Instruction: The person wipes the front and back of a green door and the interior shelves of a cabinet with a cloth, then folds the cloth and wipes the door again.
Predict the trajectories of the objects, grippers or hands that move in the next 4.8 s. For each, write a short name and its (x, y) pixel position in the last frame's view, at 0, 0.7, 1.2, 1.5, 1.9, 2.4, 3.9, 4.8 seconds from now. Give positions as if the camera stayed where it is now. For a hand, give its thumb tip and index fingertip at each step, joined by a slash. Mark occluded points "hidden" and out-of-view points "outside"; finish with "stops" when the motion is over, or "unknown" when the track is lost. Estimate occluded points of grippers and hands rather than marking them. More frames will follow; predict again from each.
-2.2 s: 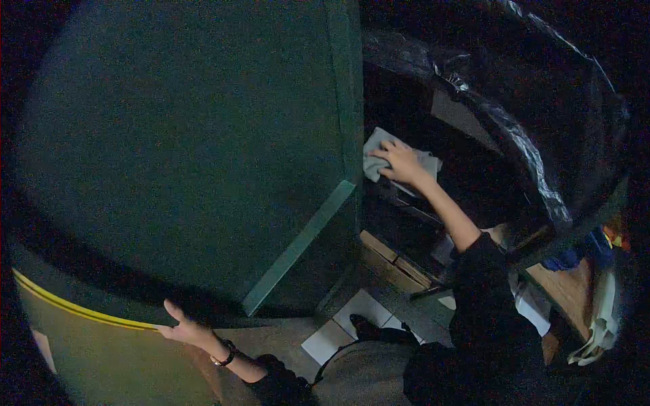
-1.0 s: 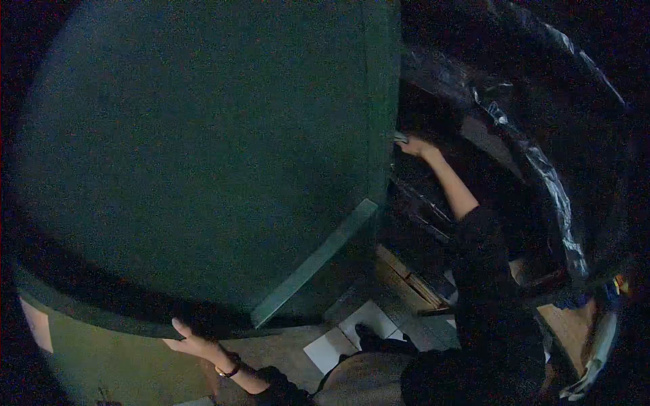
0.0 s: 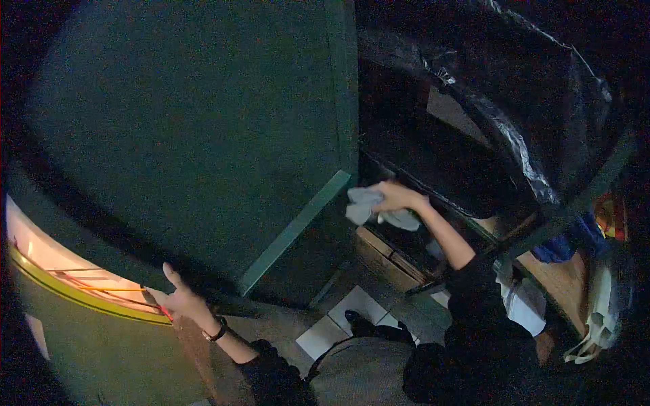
grey cleaning cloth: (378, 208) (354, 239) (334, 270) (336, 279) (328, 320) (298, 346) (292, 370) (313, 362)
green wooden door: (215, 147) (218, 175) stops
left hand: (162, 261)/(147, 269) (184, 284)/(147, 299) (320, 274)/(309, 252) (316, 287)/(310, 263) (306, 318)/(317, 309) (267, 357)/(276, 348) (303, 368)/(298, 364) (286, 382)/(271, 378)
right hand: (369, 210)/(364, 197) (380, 214)/(364, 215) (336, 261)/(323, 264) (349, 258)/(343, 252) (344, 292)/(332, 280) (360, 308)/(356, 302) (318, 357)/(308, 351) (352, 331)/(352, 323)

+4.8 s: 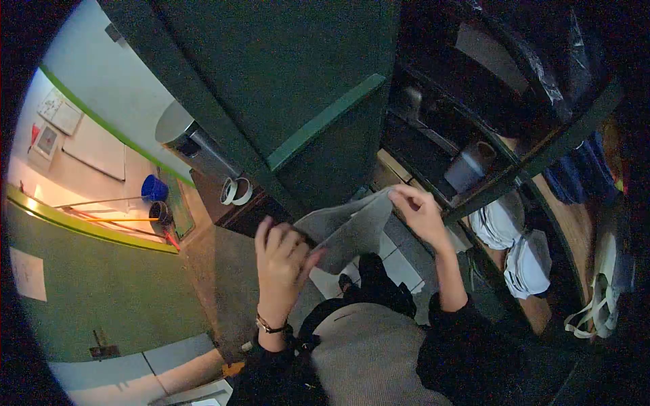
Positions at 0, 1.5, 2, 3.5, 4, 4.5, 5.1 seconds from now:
grey cleaning cloth: (347, 229) (342, 235) (342, 179) (365, 247) (381, 212) (380, 181) (363, 128)
left hand: (315, 254)/(299, 247) (306, 245)/(310, 226) (291, 214)/(291, 224) (311, 236)/(323, 231) (336, 223)/(334, 215) (368, 183)/(359, 165) (371, 136)/(359, 109)
right hand: (391, 196)/(389, 191) (379, 221)/(372, 215) (404, 200)/(397, 200) (410, 230)/(387, 219) (443, 177)/(406, 166) (380, 174)/(379, 154) (377, 130)/(358, 131)

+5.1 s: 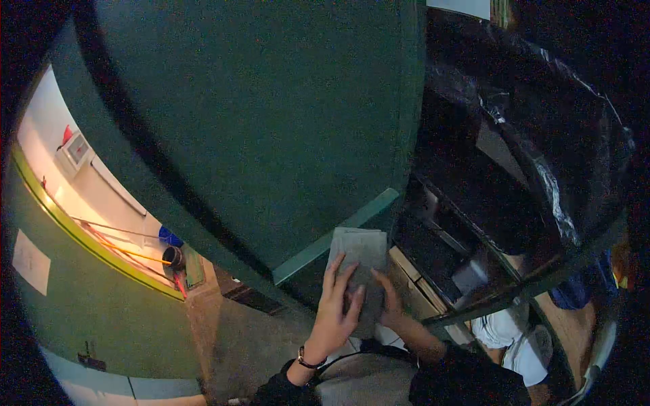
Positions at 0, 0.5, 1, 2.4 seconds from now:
grey cleaning cloth: (359, 276) (358, 274) (340, 278) (244, 110)
left hand: (361, 293)/(355, 264) (363, 282)/(330, 249) (338, 283)/(334, 279) (198, 228)/(173, 226)
right hand: (373, 276)/(358, 268) (379, 261)/(365, 260) (359, 278)/(366, 236) (238, 148)/(198, 130)

